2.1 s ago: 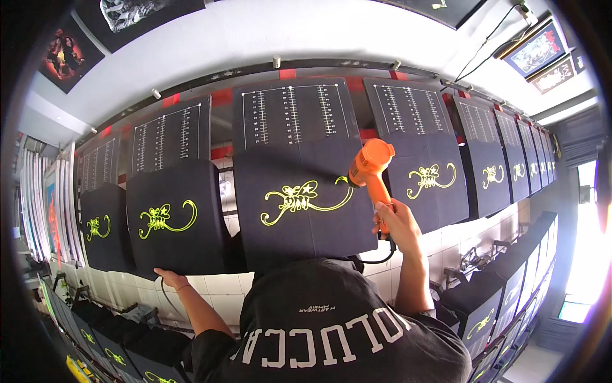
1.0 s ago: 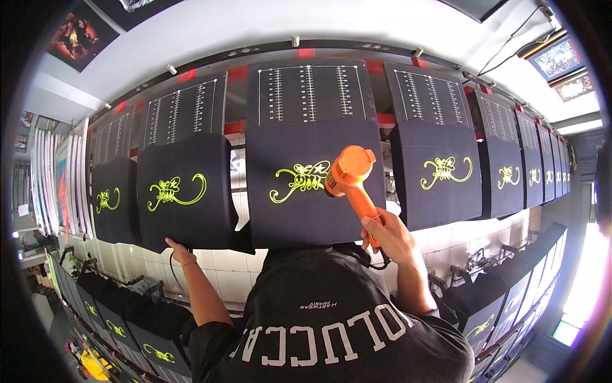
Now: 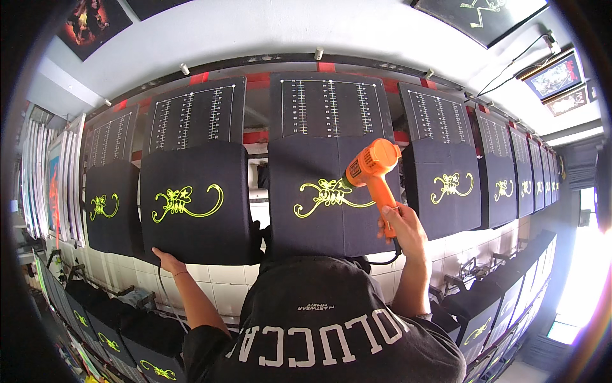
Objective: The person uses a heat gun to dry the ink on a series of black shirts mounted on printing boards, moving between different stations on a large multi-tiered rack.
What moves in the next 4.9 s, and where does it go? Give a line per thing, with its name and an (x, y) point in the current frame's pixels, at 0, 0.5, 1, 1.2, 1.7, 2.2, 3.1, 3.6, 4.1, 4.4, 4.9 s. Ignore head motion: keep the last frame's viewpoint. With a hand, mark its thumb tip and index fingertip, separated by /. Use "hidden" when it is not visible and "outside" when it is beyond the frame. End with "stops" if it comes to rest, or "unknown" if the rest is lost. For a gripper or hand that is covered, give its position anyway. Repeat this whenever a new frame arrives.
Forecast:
orange heat gun: (375, 173) (357, 177) (344, 175) (365, 177) (370, 193) (348, 196) (317, 179) (358, 187) (341, 194) (335, 203) (319, 211)
right hand: (384, 207)/(380, 212) (370, 211)/(367, 215) (359, 209)/(358, 213) (370, 214)/(369, 217) (377, 230)/(376, 233) (363, 233)/(361, 235) (328, 216)/(329, 222) (362, 222)/(360, 226) (346, 233)/(343, 237) (343, 241)/(342, 245) (332, 251)/(333, 253)

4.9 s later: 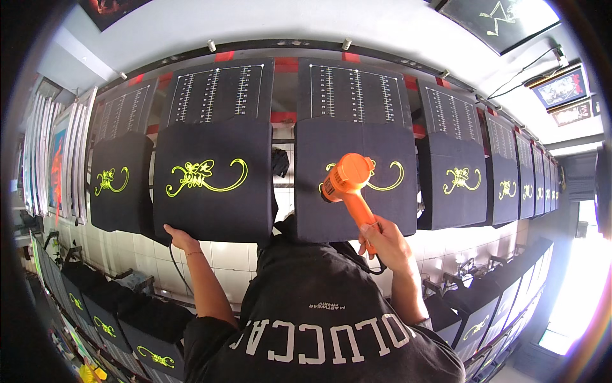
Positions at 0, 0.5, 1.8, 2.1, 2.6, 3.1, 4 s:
orange heat gun: (349, 188) (349, 178) (225, 149) (232, 150) (238, 163) (227, 181) (191, 164)
black power cord: (171, 251) (162, 261) (112, 241) (112, 241) (112, 240) (112, 241) (90, 234)
left hand: (164, 224)/(177, 224) (155, 251)/(165, 249) (109, 225)/(121, 229) (108, 223)/(121, 231) (108, 224)/(120, 229) (109, 224)/(120, 228) (88, 225)/(93, 227)
right hand: (361, 226)/(360, 230) (357, 217)/(355, 221) (221, 186)/(227, 193) (228, 185)/(234, 192) (235, 199)/(240, 206) (222, 217)/(227, 223) (187, 201)/(194, 205)

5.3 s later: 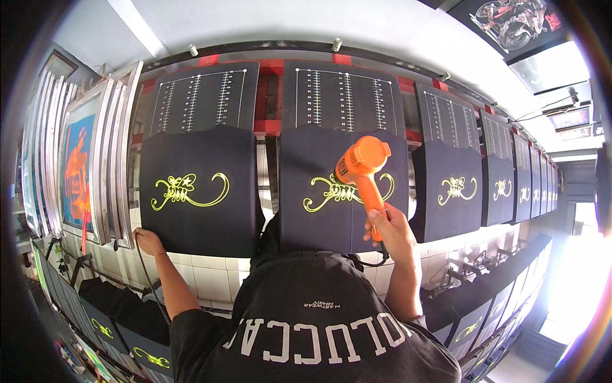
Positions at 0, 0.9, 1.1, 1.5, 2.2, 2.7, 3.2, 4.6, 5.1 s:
orange heat gun: (364, 171) (360, 168) (363, 172) (386, 186) (368, 186) (384, 194) (377, 194) (341, 206) (327, 203)
right hand: (373, 210)/(368, 213) (364, 209)/(362, 210) (370, 210)/(367, 212) (390, 220)/(385, 224) (375, 225)/(371, 227) (389, 231)/(384, 234) (384, 231)/(378, 233) (358, 246)/(354, 246) (344, 243)/(342, 241)

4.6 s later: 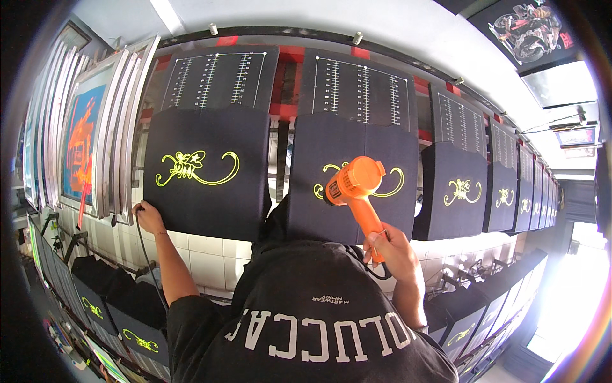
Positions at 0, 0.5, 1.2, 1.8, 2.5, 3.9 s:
orange heat gun: (356, 192) (342, 188) (266, 168) (209, 141) (226, 148) (182, 171)
black power cord: (137, 218) (137, 226) (89, 259) (96, 240) (165, 230) (168, 228)
left hand: (141, 201)/(140, 204) (135, 207)/(140, 203) (86, 252)/(94, 244) (96, 225)/(101, 225) (171, 222)/(172, 224) (177, 225)/(176, 223)
right hand: (369, 234)/(364, 234) (356, 229)/(353, 228) (277, 212)/(279, 214) (206, 180)/(215, 187) (221, 188)/(228, 195) (182, 212)/(191, 214)

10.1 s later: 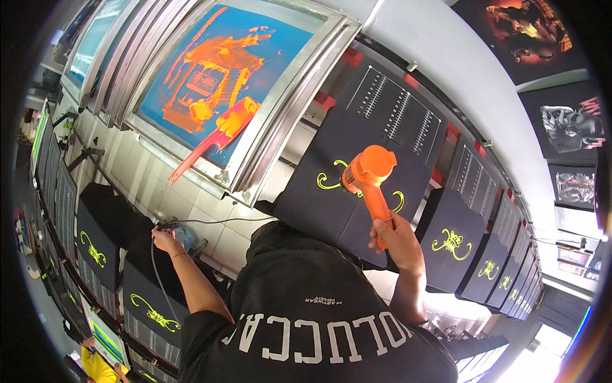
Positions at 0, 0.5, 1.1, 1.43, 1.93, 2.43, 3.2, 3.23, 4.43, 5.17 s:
orange heat gun: (369, 180) (346, 180) (345, 166) (347, 170) (237, 216) (76, 225) (65, 249) (65, 249) (65, 244) (66, 240)
black power cord: (167, 223) (162, 240) (172, 262) (165, 273) (139, 276) (152, 289) (170, 306) (170, 305) (167, 304) (165, 305)
left hand: (153, 232)/(160, 229) (147, 259)/(151, 253) (150, 283)/(152, 277) (143, 296)/(144, 290) (128, 284)/(135, 277) (145, 278)/(154, 276) (160, 297)/(171, 292) (160, 297)/(172, 293) (159, 297)/(169, 293) (157, 297)/(166, 293)
right hand: (376, 220)/(371, 219) (362, 221)/(359, 219) (359, 207)/(356, 205) (362, 210)/(358, 207) (245, 264)/(267, 245) (84, 233)/(89, 226) (63, 240)/(66, 234) (63, 240)/(66, 234) (62, 234)/(65, 229) (63, 228)/(66, 224)

